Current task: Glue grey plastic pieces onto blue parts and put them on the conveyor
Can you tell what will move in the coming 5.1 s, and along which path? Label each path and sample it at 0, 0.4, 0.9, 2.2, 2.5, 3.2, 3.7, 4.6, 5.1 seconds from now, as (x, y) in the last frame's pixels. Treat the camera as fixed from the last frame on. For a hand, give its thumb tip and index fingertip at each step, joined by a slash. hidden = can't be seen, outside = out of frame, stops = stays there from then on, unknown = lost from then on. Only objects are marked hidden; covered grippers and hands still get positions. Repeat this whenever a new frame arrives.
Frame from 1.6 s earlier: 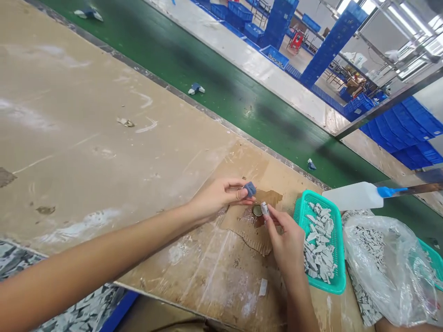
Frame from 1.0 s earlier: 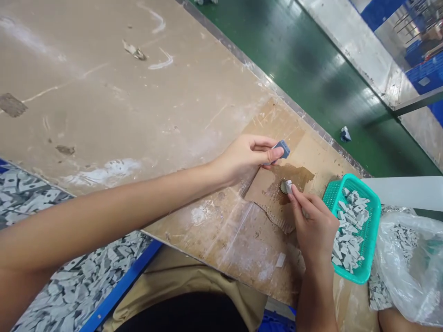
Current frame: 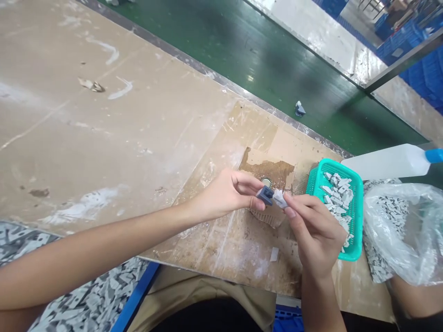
blue plastic part: (266, 195) (262, 199) (256, 196) (261, 50) (259, 48) outside stops
blue plastic part: (300, 109) (300, 109) (300, 109) (300, 109) (300, 109) (319, 71) (348, 174) (266, 154) (256, 149)
small grey plastic piece: (279, 197) (268, 196) (260, 192) (271, 46) (267, 47) outside stops
small grey plastic piece: hidden hidden hidden hidden hidden (361, 190) (339, 211) (270, 183) (266, 182)
left hand: (268, 211)/(269, 196) (268, 213)/(267, 201) (270, 212)/(263, 200) (259, 70)/(246, 51) (264, 28)/(245, 47) (262, 80)/(263, 79) (274, 154)/(275, 151) (272, 158)/(277, 150) (263, 150)/(271, 147)
right hand: (287, 210)/(288, 197) (282, 213)/(274, 198) (278, 213)/(262, 195) unknown

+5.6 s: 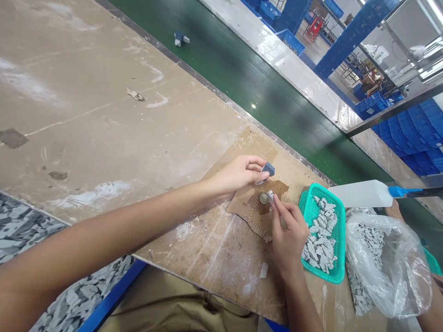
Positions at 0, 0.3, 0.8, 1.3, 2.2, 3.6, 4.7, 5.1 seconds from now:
blue plastic part: (269, 170) (275, 189) (284, 201) (299, 202) (339, 171) (379, 149) stops
small grey plastic piece: (271, 196) (288, 197) (292, 201) (314, 202) (353, 175) (382, 151) stops
white glue bottle with blue nozzle: (363, 195) (363, 195) (363, 195) (363, 195) (363, 195) (380, 174) (229, 202) (238, 205)
left hand: (271, 176)/(271, 170) (269, 198)/(273, 191) (273, 209)/(278, 202) (270, 204)/(279, 200) (277, 156)/(275, 149) (388, 186)/(381, 160) (219, 219)/(229, 186) (224, 214)/(239, 188)
right hand: (276, 208)/(272, 194) (289, 210)/(288, 195) (287, 214)/(285, 199) (283, 215)/(282, 197) (338, 226)/(326, 212) (383, 250)/(371, 231) stops

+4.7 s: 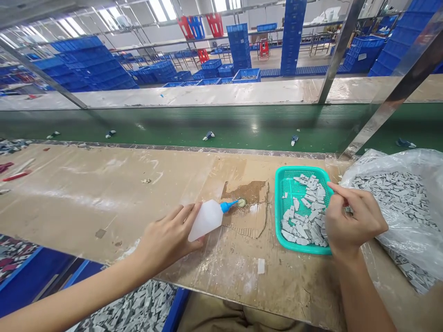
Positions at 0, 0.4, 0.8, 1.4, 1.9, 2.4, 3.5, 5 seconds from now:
blue plastic part: (295, 140) (295, 140) (295, 140) (295, 140) (295, 140) (250, 130) (150, 190) (193, 178)
small grey plastic piece: hidden hidden hidden hidden hidden (303, 192) (228, 199) (294, 200)
white glue bottle with blue nozzle: (206, 219) (207, 218) (208, 212) (323, 125) (340, 147) stops
left hand: (202, 234)/(202, 207) (196, 229)/(202, 205) (202, 227)/(201, 197) (327, 139)/(315, 113) (329, 163)/(325, 137) (255, 137)/(254, 133) (222, 187)/(226, 175) (216, 181)/(218, 169)
right hand: (346, 194)/(328, 187) (346, 193)/(327, 185) (345, 193)/(328, 184) (306, 199)/(303, 195) (309, 203)/(299, 200) (301, 191)/(299, 191) (224, 201)/(229, 199) (300, 201)/(299, 201)

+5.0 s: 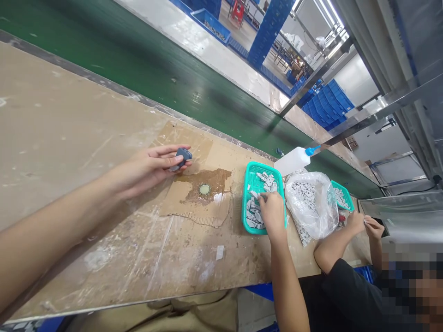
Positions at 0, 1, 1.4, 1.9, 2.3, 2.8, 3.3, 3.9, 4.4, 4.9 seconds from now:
blue plastic part: (183, 156) (183, 157) (176, 154) (164, 152) (155, 150) (151, 149) (155, 152) (160, 159) (165, 180) (165, 180)
small grey plastic piece: hidden hidden hidden (255, 186) (215, 186) (206, 188) stops
left hand: (183, 161)/(190, 147) (183, 158)/(190, 149) (180, 158)/(185, 146) (180, 159)/(184, 147) (177, 157)/(180, 145) (177, 156)/(176, 148) (179, 158)/(181, 149) (184, 167)/(187, 156) (189, 189)/(198, 183) (193, 192)/(198, 185)
right hand: (261, 196)/(258, 196) (297, 215)/(300, 210) (247, 196)/(254, 193) (253, 185)/(254, 184) (209, 191)/(214, 186) (206, 192)/(208, 188) (205, 194)/(203, 190) (209, 192)/(206, 186) (209, 193)/(206, 185) (210, 196)/(203, 185)

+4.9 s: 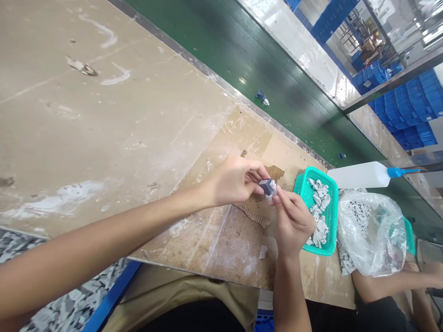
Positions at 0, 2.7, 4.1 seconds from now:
blue plastic part: (266, 186) outside outside
blue plastic part: (262, 97) hidden (245, 162)
small grey plastic piece: hidden (335, 212) (266, 185)
right hand: (275, 198)/(276, 188) (348, 218)/(338, 203) (271, 193)/(268, 184)

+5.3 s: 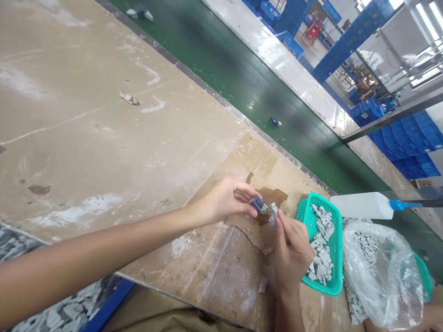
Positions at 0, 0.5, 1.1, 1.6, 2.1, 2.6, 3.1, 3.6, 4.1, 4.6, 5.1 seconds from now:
blue plastic part: (258, 205) (253, 215) (242, 207) (232, 179) (208, 72) (190, 58) stops
blue plastic part: (276, 122) (276, 122) (276, 122) (276, 122) (276, 122) (284, 146) (290, 166) (299, 207) (288, 202) (272, 194) (260, 199)
small grey plastic piece: (273, 211) (258, 215) (245, 207) (236, 173) (215, 74) (196, 61) stops
small grey plastic piece: hidden hidden hidden hidden hidden hidden hidden (343, 219) (320, 249) (275, 212) (267, 207)
left hand: (261, 218)/(263, 202) (261, 228)/(265, 213) (258, 220)/(259, 208) (246, 191)/(249, 184) (241, 73)/(230, 75) (251, 97)/(252, 100) (264, 151)/(275, 149) (258, 203)/(269, 187) (264, 197)/(265, 185) (258, 189)/(262, 184) (261, 203)/(258, 196)
right hand: (278, 223)/(277, 210) (268, 228)/(265, 216) (260, 223)/(254, 210) (359, 264)/(341, 249) (369, 256)/(351, 246) (338, 235)/(331, 226) (321, 214)/(317, 212) (351, 221)/(341, 218) (322, 253)/(308, 230) (279, 220)/(276, 208) (272, 217)/(268, 207)

